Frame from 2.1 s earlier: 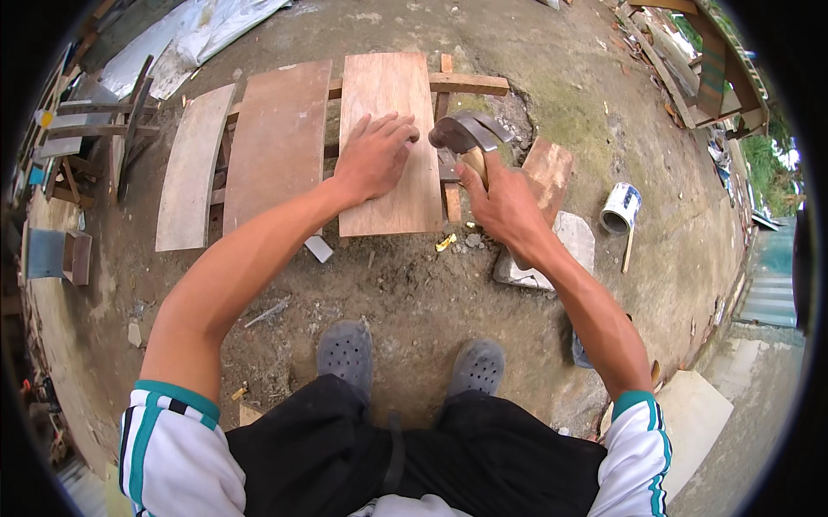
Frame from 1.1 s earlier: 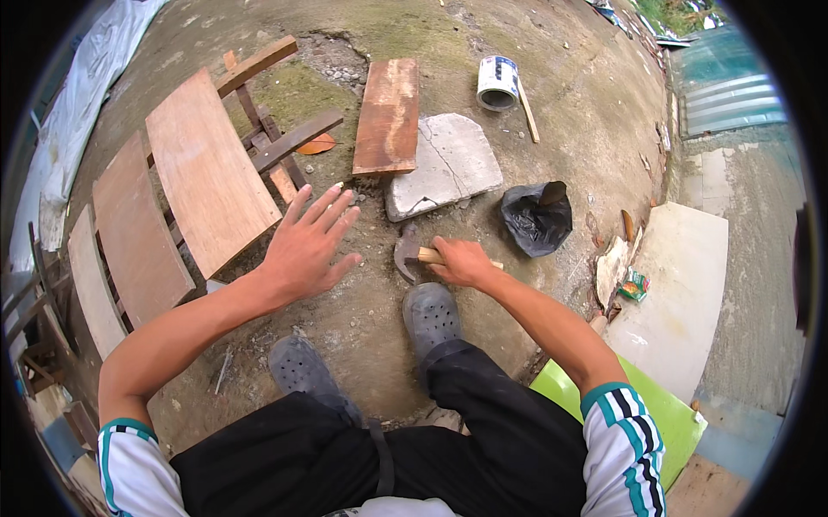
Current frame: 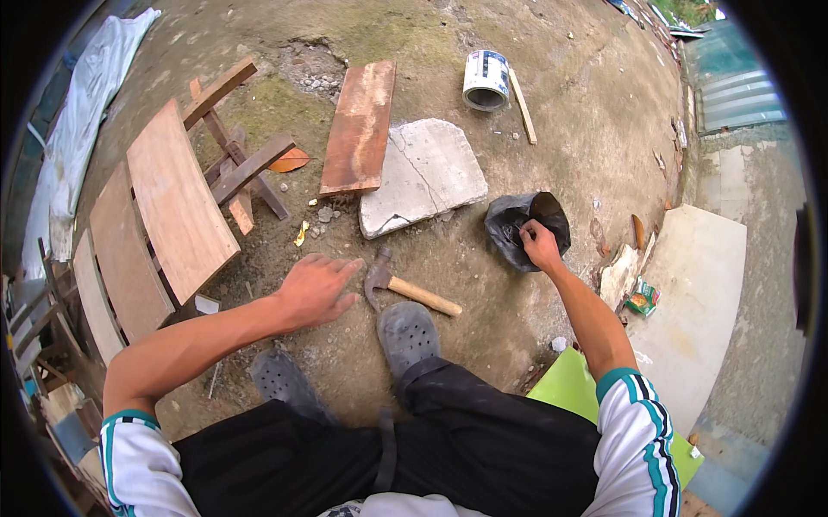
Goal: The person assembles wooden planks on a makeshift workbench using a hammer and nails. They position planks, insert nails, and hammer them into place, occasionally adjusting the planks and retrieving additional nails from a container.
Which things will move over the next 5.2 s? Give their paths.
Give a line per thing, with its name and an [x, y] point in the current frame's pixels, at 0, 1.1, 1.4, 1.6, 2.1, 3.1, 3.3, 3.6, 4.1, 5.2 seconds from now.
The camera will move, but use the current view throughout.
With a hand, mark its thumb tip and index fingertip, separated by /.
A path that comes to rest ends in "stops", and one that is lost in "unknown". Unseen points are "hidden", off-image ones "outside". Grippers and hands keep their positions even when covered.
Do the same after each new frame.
claw hammer with wooden handle: [406, 288] [406, 288] [406, 288] [412, 284] [416, 281] [374, 299] [290, 301] [162, 247] [149, 250] [154, 238]
small metal nail: hidden [261, 300] [161, 252] [154, 246] [166, 238] [164, 241] [167, 240] stops
left hand: [353, 297]/[356, 259] [248, 300]/[250, 295] [169, 254]/[170, 243] [158, 249]/[160, 238] [170, 242]/[170, 234] [170, 244]/[169, 238] [172, 244]/[171, 237] [173, 244]/[171, 238] [174, 246]/[172, 238] [176, 279]/[173, 283]
right hand: [522, 230]/[525, 229] [282, 302]/[287, 298] [387, 277]/[397, 265] [405, 277]/[415, 266] [408, 277]/[424, 264] [379, 311]/[378, 288] [297, 317]/[296, 285] [173, 248]/[198, 217] [163, 248]/[182, 221] [166, 237]/[186, 210]

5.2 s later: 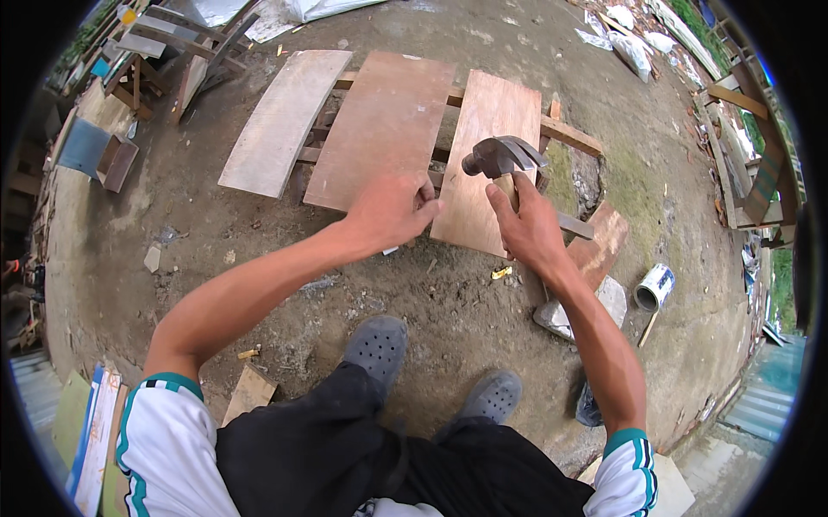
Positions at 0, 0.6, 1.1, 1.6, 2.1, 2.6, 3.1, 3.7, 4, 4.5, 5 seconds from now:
claw hammer with wooden handle: [507, 187] [488, 214] [482, 211] [472, 197] [476, 200] [486, 196] [501, 191] [482, 200] [471, 205] [486, 194] [497, 200]
left hand: [436, 209]/[420, 205] [454, 210]/[446, 201] [457, 219]/[441, 199] [452, 211]/[451, 200] [456, 210]/[462, 202] [457, 209]/[463, 204] [457, 217]/[444, 200] [459, 217]/[446, 199] [457, 217]/[443, 201] [458, 214]/[442, 196] [450, 214]/[436, 190]
right hand: [491, 188]/[504, 186] [485, 201]/[481, 216] [483, 202]/[476, 211] [463, 200]/[485, 183] [464, 202]/[486, 201] [476, 192]/[498, 191] [485, 189]/[506, 179] [470, 205]/[487, 208] [460, 207]/[479, 206] [474, 197]/[497, 185] [482, 201]/[501, 202]

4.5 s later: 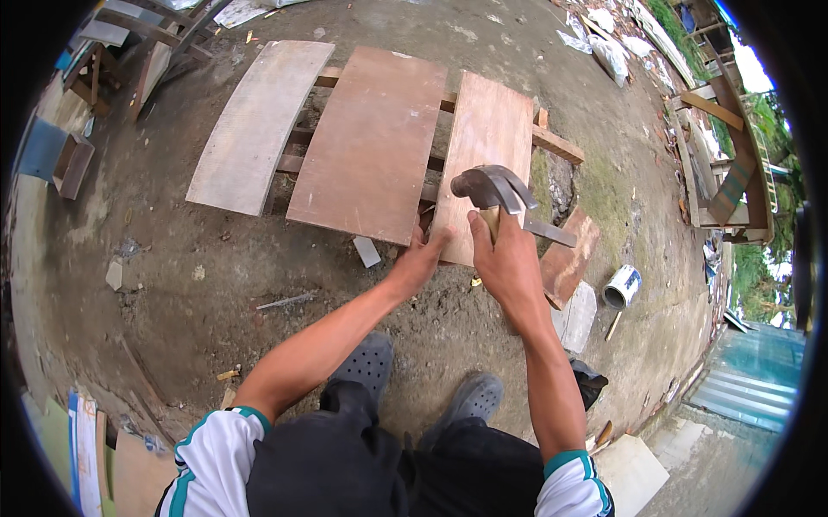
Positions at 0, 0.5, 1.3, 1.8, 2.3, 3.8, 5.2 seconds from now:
claw hammer with wooden handle: [492, 220] [497, 223] [484, 217] [485, 219] [489, 220] [473, 186] [394, 137]
left hand: [449, 229]/[429, 206] [447, 233]/[426, 202] [352, 188]/[362, 177] [323, 188]/[353, 161] [355, 189]/[363, 177] [343, 135]/[318, 102] [283, 104]/[282, 92]
right hand: [475, 220]/[496, 205] [481, 221]/[495, 220] [474, 224]/[486, 219] [477, 225]/[488, 221] [480, 225]/[492, 218] [442, 175]/[458, 158] [364, 139]/[388, 137]

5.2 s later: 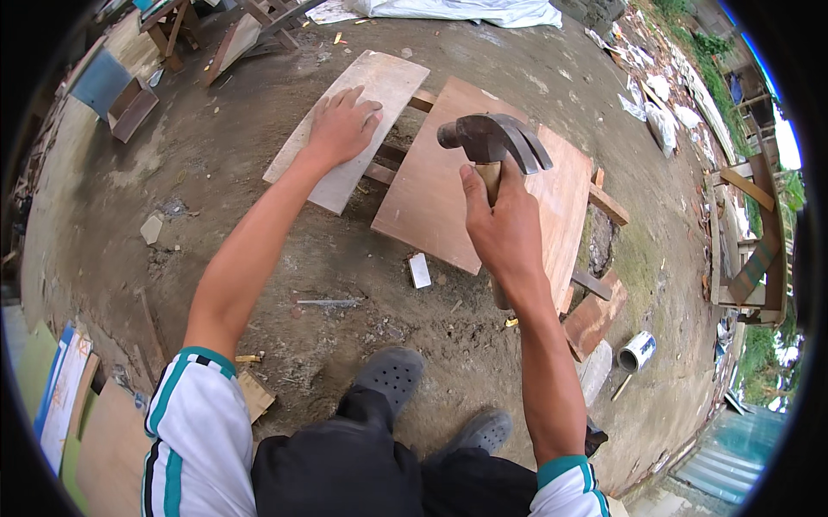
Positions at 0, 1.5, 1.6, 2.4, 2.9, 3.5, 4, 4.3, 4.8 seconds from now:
claw hammer with wooden handle: [490, 177] [455, 329] [455, 330] [451, 332] [452, 332] [456, 333] [559, 309] [553, 266] [553, 262]
left hand: [377, 115]/[376, 103] [418, 215]/[433, 208] [419, 215]/[433, 208] [416, 216]/[432, 209] [415, 218]/[433, 210] [468, 246]/[471, 243] [504, 274]/[506, 246] [509, 272]/[509, 248] [512, 267]/[500, 247]
right hand: [466, 172]/[482, 174] [445, 334]/[455, 335] [445, 334]/[455, 336] [445, 335]/[452, 336] [444, 335]/[453, 337] [448, 341]/[460, 341] [540, 308]/[553, 290] [542, 265]/[559, 258] [545, 258]/[557, 259]

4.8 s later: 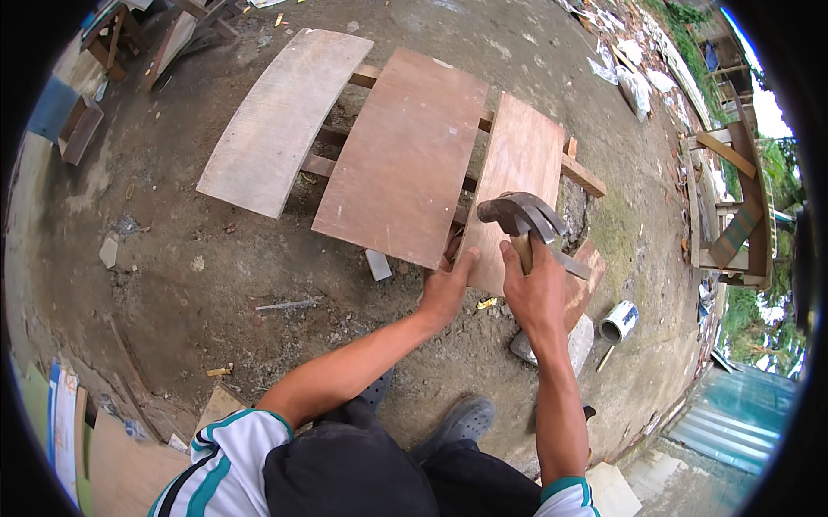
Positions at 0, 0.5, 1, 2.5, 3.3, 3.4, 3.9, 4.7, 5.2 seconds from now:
claw hammer with wooden handle: [521, 246] [535, 244] [521, 246] [498, 237] [500, 236] [500, 236] [505, 237] [506, 238] [525, 230]
left hand: [476, 251]/[461, 227] [472, 250]/[457, 228] [458, 252]/[452, 231] [340, 228]/[382, 167] [369, 188]/[372, 178] [371, 194]/[372, 182] [368, 196]/[365, 183] [365, 198]/[364, 182] [375, 206]/[364, 189]
right hand: [512, 243]/[526, 242] [508, 245]/[522, 237] [505, 249]/[521, 240] [491, 247]/[502, 246] [493, 249]/[502, 247] [493, 249]/[503, 247] [497, 249]/[506, 246] [500, 248]/[508, 243] [513, 233]/[526, 218]

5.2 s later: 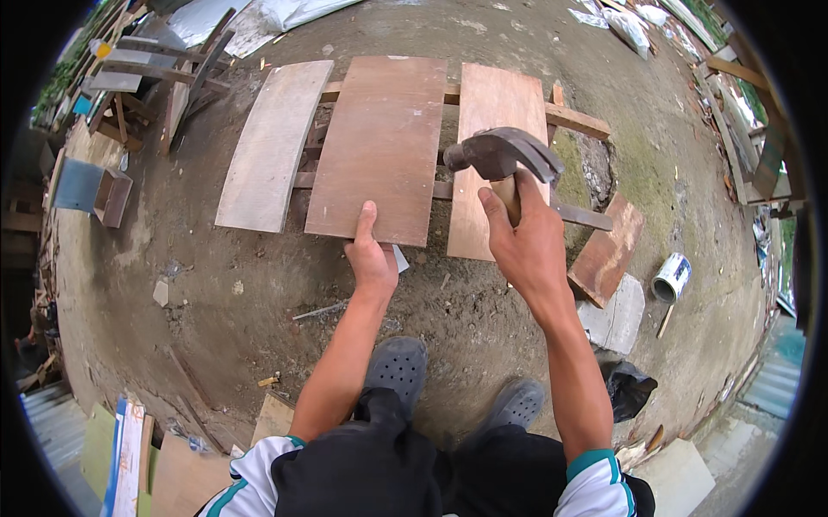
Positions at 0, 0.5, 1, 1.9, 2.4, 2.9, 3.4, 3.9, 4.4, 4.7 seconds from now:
claw hammer with wooden handle: [506, 189] [464, 192] [444, 183] [365, 153] [450, 177] [506, 318] stops
left hand: [369, 204]/[363, 191] [381, 205]/[370, 194] [372, 205]/[368, 194] [341, 199]/[337, 188] [341, 197]/[344, 183] [351, 215]/[323, 175] [382, 237]/[401, 158] [378, 237]/[402, 158] [378, 238]/[403, 157] [387, 241]/[405, 160]
right hand: [488, 194]/[507, 176] [453, 200]/[474, 191] [433, 196]/[456, 188] [346, 166]/[371, 151] [440, 194]/[466, 180] [510, 333]/[525, 315] [492, 336]/[501, 327] [495, 331]/[498, 320] stops

